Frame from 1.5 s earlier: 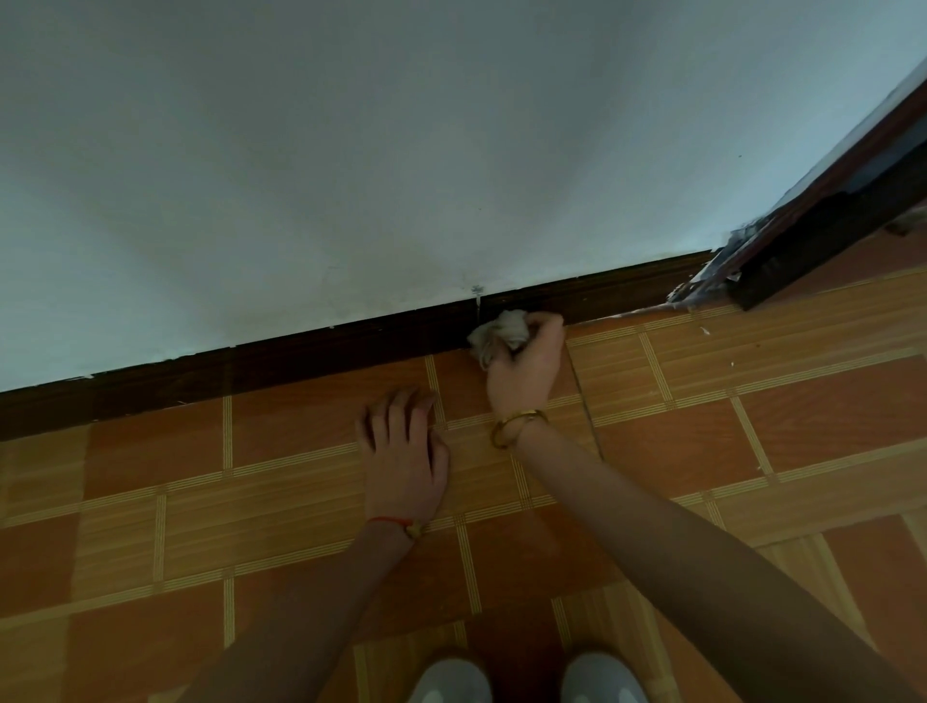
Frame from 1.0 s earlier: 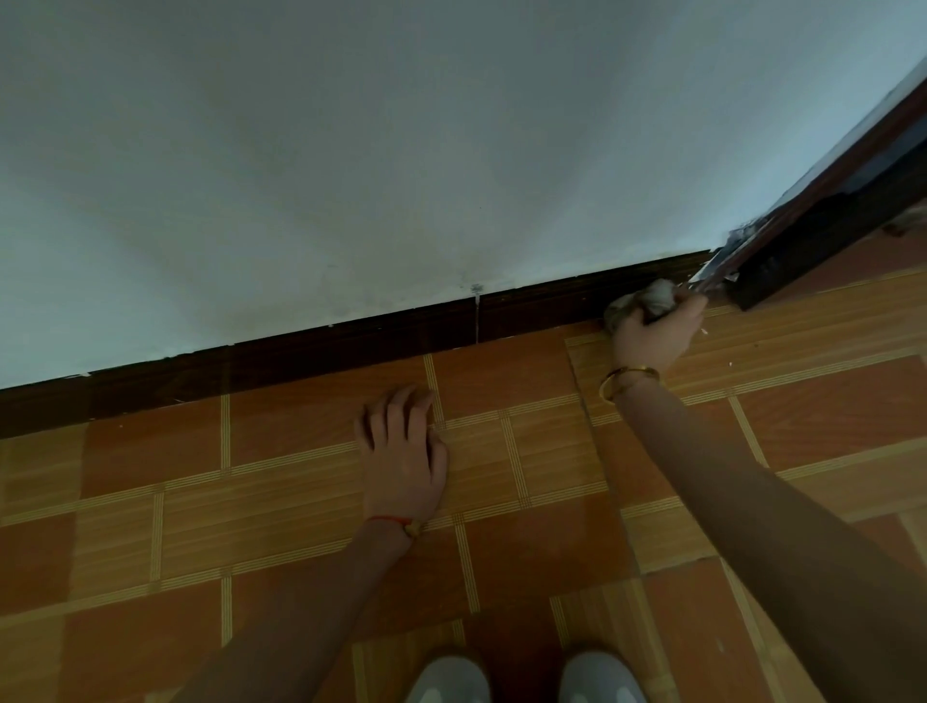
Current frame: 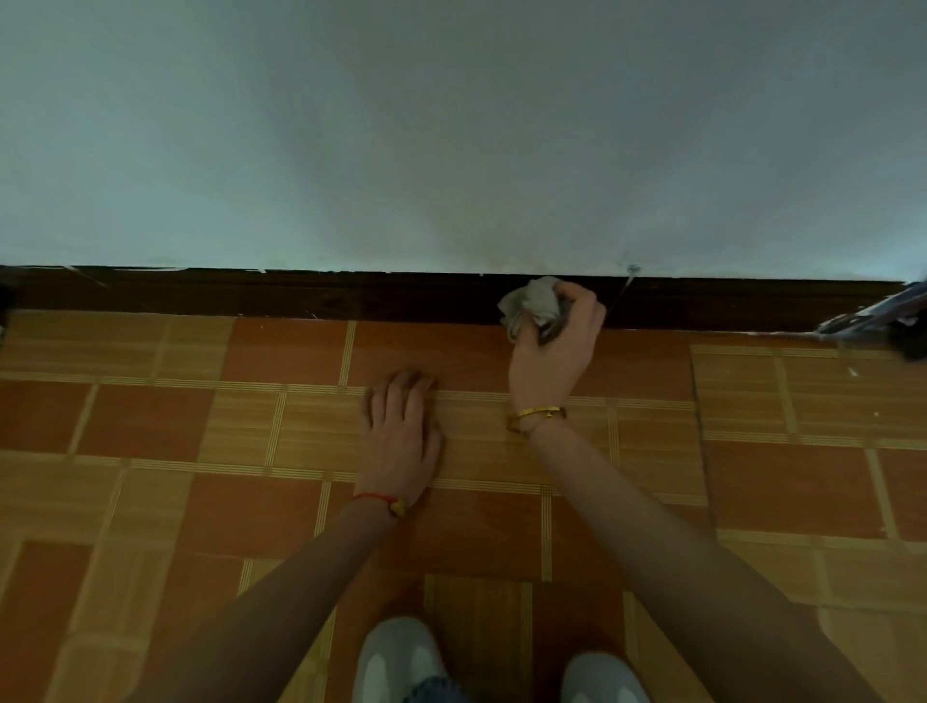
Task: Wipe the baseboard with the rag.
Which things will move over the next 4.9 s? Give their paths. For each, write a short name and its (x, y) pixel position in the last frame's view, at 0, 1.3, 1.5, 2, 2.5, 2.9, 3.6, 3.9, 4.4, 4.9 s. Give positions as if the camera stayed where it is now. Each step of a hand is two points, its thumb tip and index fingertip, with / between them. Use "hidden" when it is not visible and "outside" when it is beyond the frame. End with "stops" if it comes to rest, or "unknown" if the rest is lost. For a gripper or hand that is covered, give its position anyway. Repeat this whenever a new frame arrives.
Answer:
crumpled gray rag: (532, 307) (499, 311) (512, 308) (521, 312) (637, 320) (548, 342) (608, 348) (690, 348) (723, 350) (658, 354)
left hand: (430, 419)/(425, 384) (431, 403)/(432, 369) (432, 403)/(431, 369) (430, 404)/(430, 370) (432, 405)/(432, 370) (468, 412)/(473, 374) (517, 401)/(517, 367) stops
right hand: (533, 315)/(554, 289) (500, 319)/(513, 291) (511, 316)/(526, 287) (519, 317)/(541, 291) (631, 322)/(664, 305) (554, 363)/(559, 329) (626, 366)/(622, 334) (706, 373)/(712, 342) (730, 370)/(741, 341) (674, 379)/(671, 342)

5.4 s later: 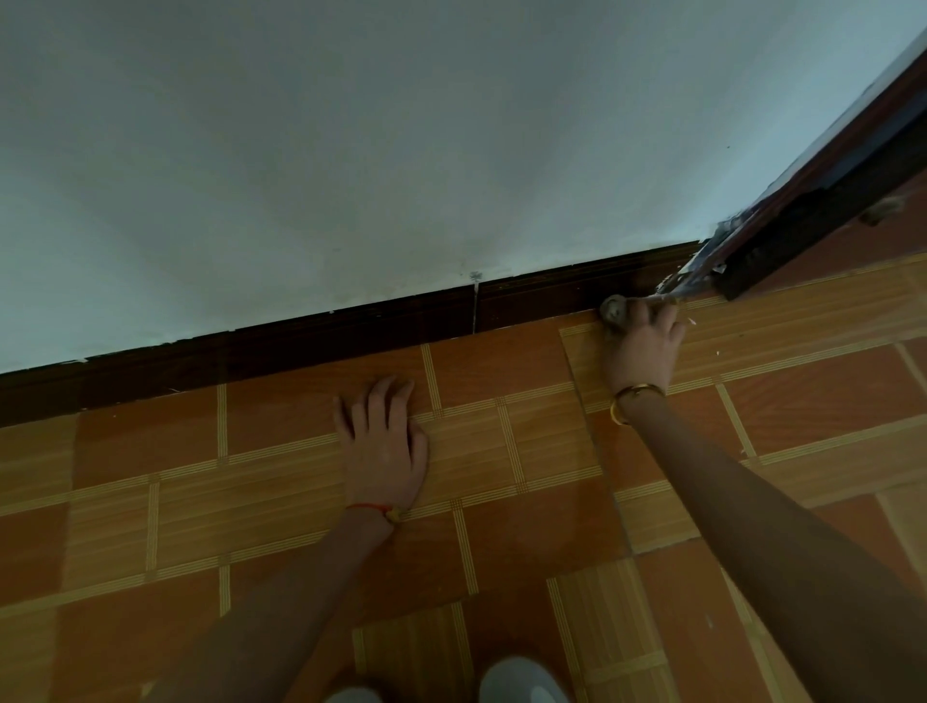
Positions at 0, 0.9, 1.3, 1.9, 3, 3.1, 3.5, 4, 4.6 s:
crumpled gray rag: (616, 312) (488, 345) (505, 341) (520, 337) (628, 316) (624, 316) (568, 340) (498, 322) (574, 296)
left hand: (411, 421)/(404, 387) (411, 420)/(405, 386) (410, 421)/(405, 387) (412, 421)/(405, 387) (411, 421)/(405, 387) (411, 421)/(405, 387) (410, 422)/(404, 388) (446, 414)/(444, 381) (447, 413)/(446, 380)
right hand: (620, 339)/(638, 307) (497, 354)/(503, 331) (517, 357)/(512, 330) (531, 348)/(532, 327) (640, 337)/(652, 304) (638, 337)/(646, 305) (570, 342)/(581, 323) (491, 322)/(514, 306) (571, 290)/(594, 279)

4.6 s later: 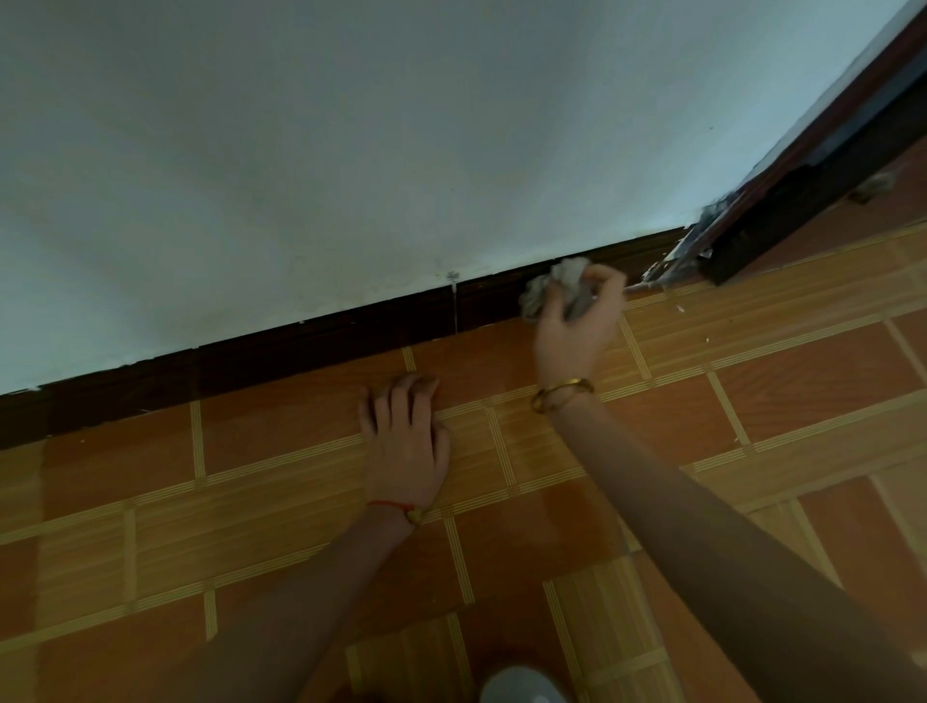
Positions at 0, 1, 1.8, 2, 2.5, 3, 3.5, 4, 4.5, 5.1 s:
crumpled gray rag: (558, 290) (488, 319) (471, 314) (522, 302) (383, 339) (523, 297) (443, 322) (308, 354) (440, 316) (393, 355)
left hand: (432, 417)/(430, 382) (432, 417)/(431, 383) (434, 417)/(431, 382) (424, 426)/(420, 389) (374, 456)/(367, 416) (371, 465)/(366, 418) (371, 466)/(366, 419) (318, 499)/(301, 457) (300, 506)/(281, 465) (281, 498)/(266, 474)
right hand: (554, 284)/(577, 271) (488, 321)/(504, 303) (471, 317)/(487, 299) (525, 298)/(543, 283) (390, 342)/(400, 323) (519, 294)/(545, 280) (440, 316)/(461, 304) (308, 354)/(327, 338) (438, 305)/(463, 302) (384, 360)/(394, 332)

